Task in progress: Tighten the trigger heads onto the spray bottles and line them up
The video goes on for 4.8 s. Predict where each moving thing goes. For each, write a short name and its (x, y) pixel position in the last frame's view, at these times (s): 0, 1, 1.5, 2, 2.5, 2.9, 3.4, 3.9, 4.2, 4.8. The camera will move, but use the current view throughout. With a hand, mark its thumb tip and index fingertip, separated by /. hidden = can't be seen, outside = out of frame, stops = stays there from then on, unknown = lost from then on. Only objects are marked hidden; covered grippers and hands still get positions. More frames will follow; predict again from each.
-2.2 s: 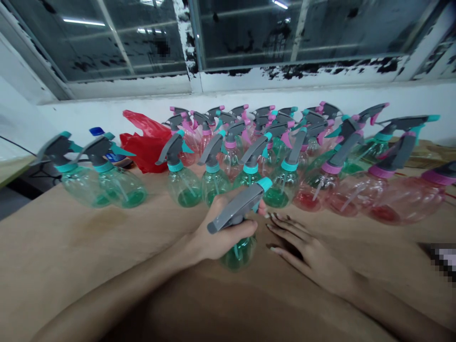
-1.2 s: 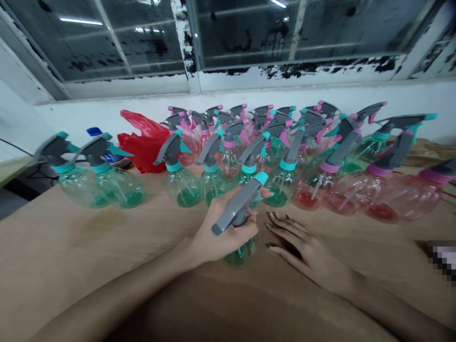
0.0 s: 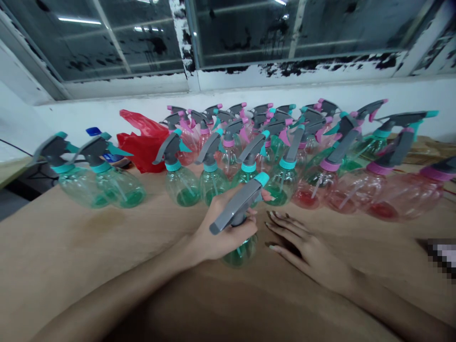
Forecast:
left hand: (250, 221)/(271, 198) (252, 221)/(269, 205) (252, 218)/(267, 198) (251, 217)/(264, 199) (251, 220)/(268, 197) (249, 222)/(270, 205) (251, 223)/(269, 207) (253, 217)/(256, 216) stops

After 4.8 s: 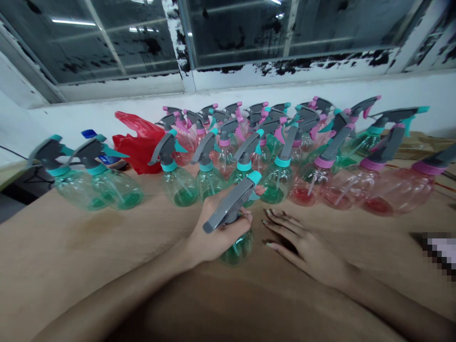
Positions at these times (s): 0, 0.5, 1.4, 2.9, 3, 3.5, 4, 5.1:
green spray bottle with grey trigger head: (233, 224) (233, 224) (232, 225) (222, 236) (192, 237) (132, 202) (137, 189) (142, 183)
left hand: (247, 214)/(250, 215) (247, 215)/(253, 215) (247, 221)/(256, 211) (241, 233)/(238, 221) (207, 231)/(208, 230) (131, 195)/(131, 184) (139, 185)/(136, 177) (137, 181)/(135, 169)
right hand: (273, 247)/(264, 224) (273, 247)/(264, 224) (273, 247)/(264, 223) (274, 248)/(264, 224) (274, 248)/(265, 225) (270, 248)/(262, 228) (176, 203)/(183, 175) unknown

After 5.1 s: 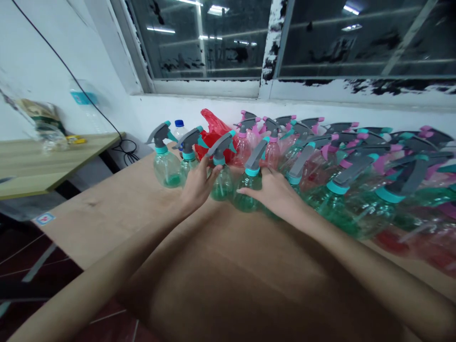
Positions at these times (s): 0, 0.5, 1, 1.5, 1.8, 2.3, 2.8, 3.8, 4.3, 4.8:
green spray bottle with grey trigger head: hidden (250, 181) (257, 183) (262, 184) (254, 210) (302, 265) (338, 252) (350, 252) (341, 251) (343, 250)
left hand: (221, 169)/(219, 157) (223, 174)/(220, 158) (219, 185)/(212, 162) (217, 203)/(213, 186) (266, 226)/(254, 182) (321, 244)/(331, 219) (354, 239)/(377, 221) (368, 242)/(392, 229) (354, 242)/(381, 222) (353, 242)/(386, 224)

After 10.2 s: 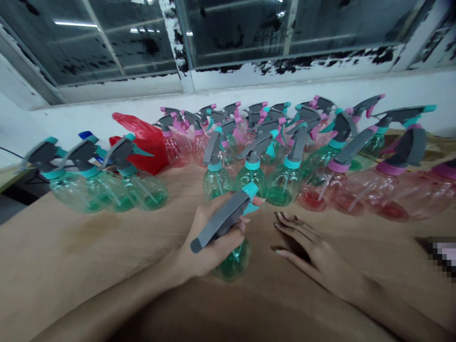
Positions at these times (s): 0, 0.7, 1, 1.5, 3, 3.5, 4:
left hand: (242, 226)/(262, 209) (241, 226)/(260, 211) (240, 227)/(261, 212) (240, 224)/(256, 210) (243, 223)/(260, 204) (242, 225)/(261, 207) (239, 224)/(254, 217)

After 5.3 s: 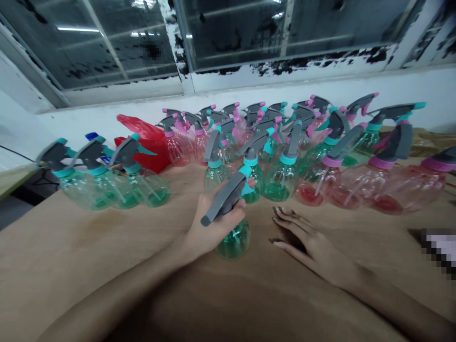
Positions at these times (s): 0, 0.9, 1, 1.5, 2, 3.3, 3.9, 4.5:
green spray bottle with grey trigger head: (229, 218) (173, 189) (178, 181) (177, 176) (173, 179) (174, 175) stops
green spray bottle with grey trigger head: (216, 171) (216, 171) (216, 171) (215, 173) hidden (217, 240) (224, 234) (223, 231)
left hand: (243, 202)/(249, 188) (180, 176)/(176, 173) (183, 169)/(183, 167) (183, 165)/(186, 163) (179, 183)/(165, 160) (235, 238)/(233, 196) (239, 221)/(256, 194) (237, 221)/(254, 206)
right hand: (280, 244)/(273, 219) (249, 221)/(246, 203) (225, 198)/(227, 177) (206, 181)/(224, 159) unknown

